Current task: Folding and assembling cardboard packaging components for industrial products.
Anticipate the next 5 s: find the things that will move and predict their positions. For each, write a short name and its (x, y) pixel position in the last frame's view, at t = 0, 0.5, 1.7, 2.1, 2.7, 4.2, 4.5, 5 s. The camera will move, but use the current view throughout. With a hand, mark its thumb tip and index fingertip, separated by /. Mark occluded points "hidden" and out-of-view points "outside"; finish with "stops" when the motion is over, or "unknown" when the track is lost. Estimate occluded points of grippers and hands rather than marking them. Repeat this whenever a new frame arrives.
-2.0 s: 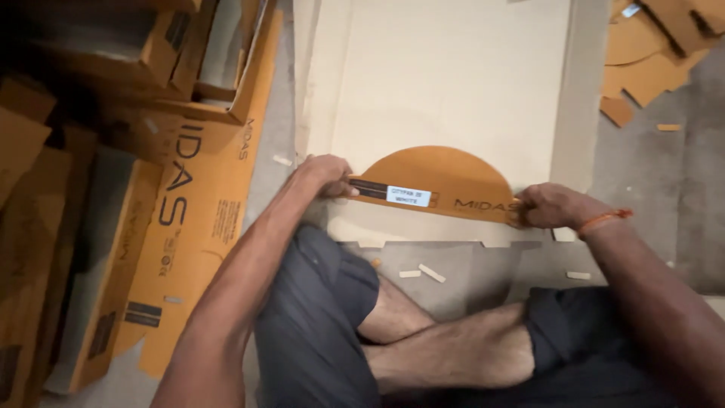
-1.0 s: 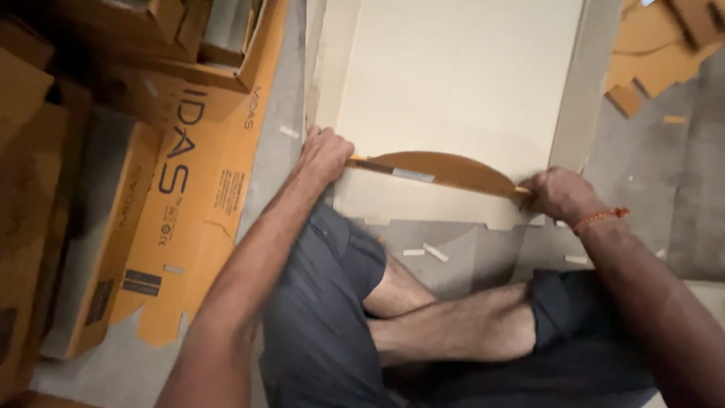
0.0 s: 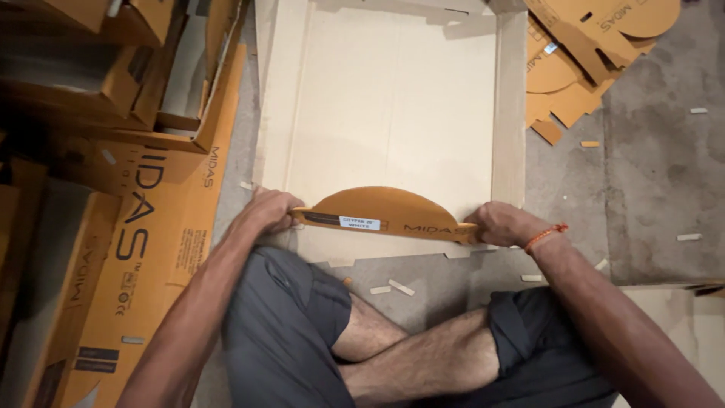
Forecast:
orange and cream MIDAS cardboard box tray: (393, 117) (397, 119) (459, 156) (455, 151) (453, 98) (404, 112) (383, 106) (393, 114)
left hand: (289, 220)/(298, 216) (301, 223)/(309, 215) (327, 169)/(324, 171) (333, 176)/(330, 180) unknown
right hand: (480, 235)/(470, 229) (475, 243)/(466, 242) (476, 284)/(490, 276) (470, 283)/(476, 281) (344, 181)/(360, 188) (634, 141)/(625, 133) (589, 135)/(583, 132) (514, 181)/(509, 172)

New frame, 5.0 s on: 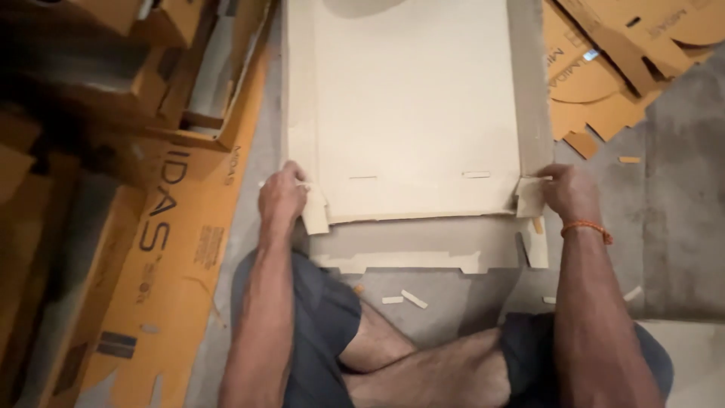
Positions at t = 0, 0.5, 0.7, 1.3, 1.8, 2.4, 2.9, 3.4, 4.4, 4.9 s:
orange and cream MIDAS cardboard box tray: (417, 96) (405, 108) (400, 115) (391, 127) (397, 122) (404, 120) (405, 116) (405, 120) (406, 116) (417, 98)
left hand: (303, 184)/(293, 176) (290, 170)/(287, 159) (291, 160)/(286, 155) (284, 175)/(290, 177) (302, 173)/(305, 172) (327, 185)/(296, 190) (332, 180)/(313, 173) (350, 147)/(337, 133) (384, 199)/(386, 198) (357, 201)/(357, 195)
right hand: (542, 182)/(538, 171) (538, 186)/(536, 161) (517, 175)/(515, 167) (494, 199)/(487, 197) (459, 233)/(485, 215) (467, 194)/(476, 197) (460, 194)/(478, 193) (404, 209)/(409, 181) (458, 216)/(454, 205) (467, 219)/(460, 214)

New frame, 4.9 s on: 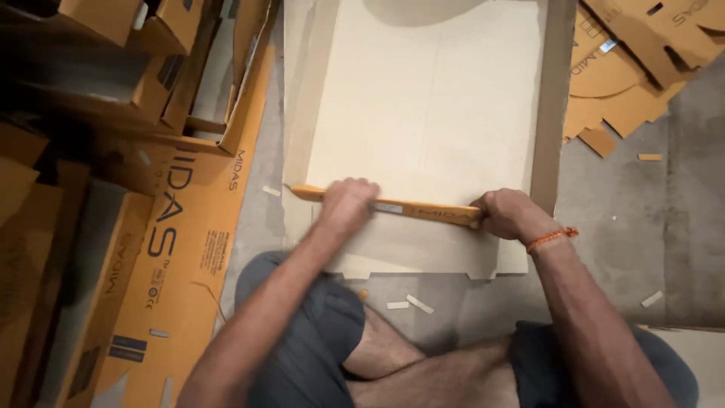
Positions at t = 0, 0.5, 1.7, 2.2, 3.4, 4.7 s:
orange and cream MIDAS cardboard box tray: (428, 102) (432, 100) (403, 113) (403, 109) (404, 110) (396, 122)
left hand: (371, 206)/(370, 200) (359, 210)/(358, 204) (365, 207)/(353, 191) (365, 209)/(351, 192) (365, 208)/(361, 196) (400, 219)/(406, 216)
right hand: (482, 221)/(475, 216) (484, 224)/(478, 217) (522, 204)/(522, 206) (494, 229)/(513, 221) (476, 219)/(471, 203) (428, 223)/(422, 214)

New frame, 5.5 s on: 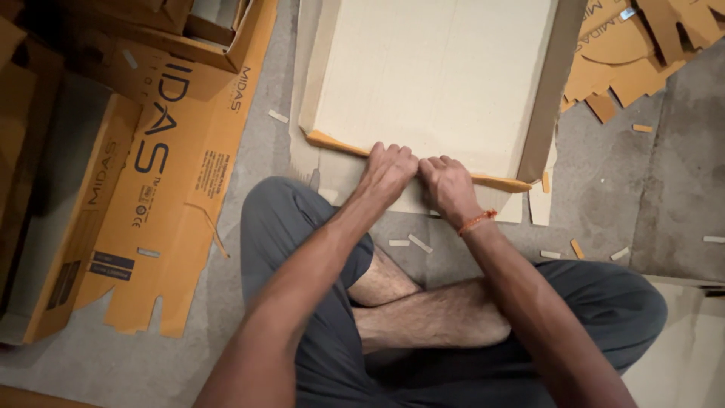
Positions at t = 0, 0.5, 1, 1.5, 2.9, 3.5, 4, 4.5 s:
orange and cream MIDAS cardboard box tray: (436, 70) (449, 65) (455, 64) (450, 62) (457, 54) (452, 53) (447, 62) (447, 61)
left hand: (407, 168)/(411, 169) (401, 159)/(405, 160) (368, 155)/(368, 151) (360, 164)/(362, 150) (343, 152)/(344, 140) (334, 159)/(326, 140) (332, 158)/(323, 144) (324, 159)/(320, 148)
right hand: (429, 179)/(426, 174) (436, 180)/(428, 170) (439, 178)/(432, 172) (439, 181)/(432, 171) (474, 195)/(485, 181) (506, 197)/(521, 188) (496, 188)/(495, 183) (489, 197)/(486, 185)

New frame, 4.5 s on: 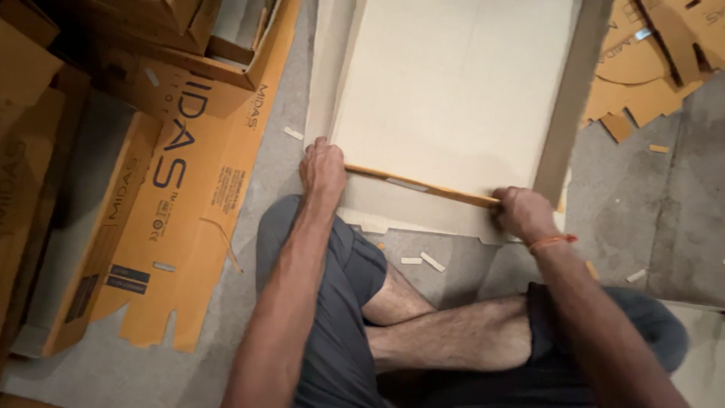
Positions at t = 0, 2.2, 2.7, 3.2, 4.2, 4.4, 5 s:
orange and cream MIDAS cardboard box tray: (459, 82) (476, 115) (473, 122) (465, 119) (477, 114) (487, 122) (474, 107)
left hand: (341, 169)/(337, 159) (329, 212)/(335, 200) (323, 218)/(331, 211) (324, 228)/(336, 214) (338, 230)/(344, 220) (339, 228)/(349, 213) (347, 202)/(353, 164)

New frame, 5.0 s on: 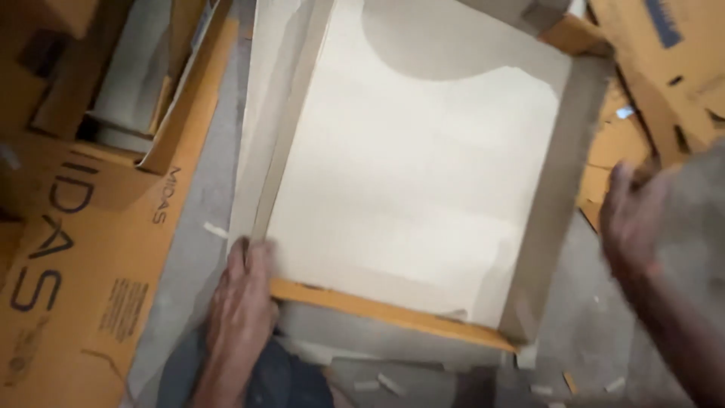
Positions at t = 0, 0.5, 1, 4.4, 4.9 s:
orange and cream MIDAS cardboard box tray: (425, 164) (426, 162) (445, 205) outside outside
left hand: (259, 302)/(266, 246) (267, 272)/(259, 220) (299, 330)/(284, 252) outside outside
right hand: (621, 175)/(628, 173) (551, 262)/(512, 258) (570, 299)/(599, 274) unknown

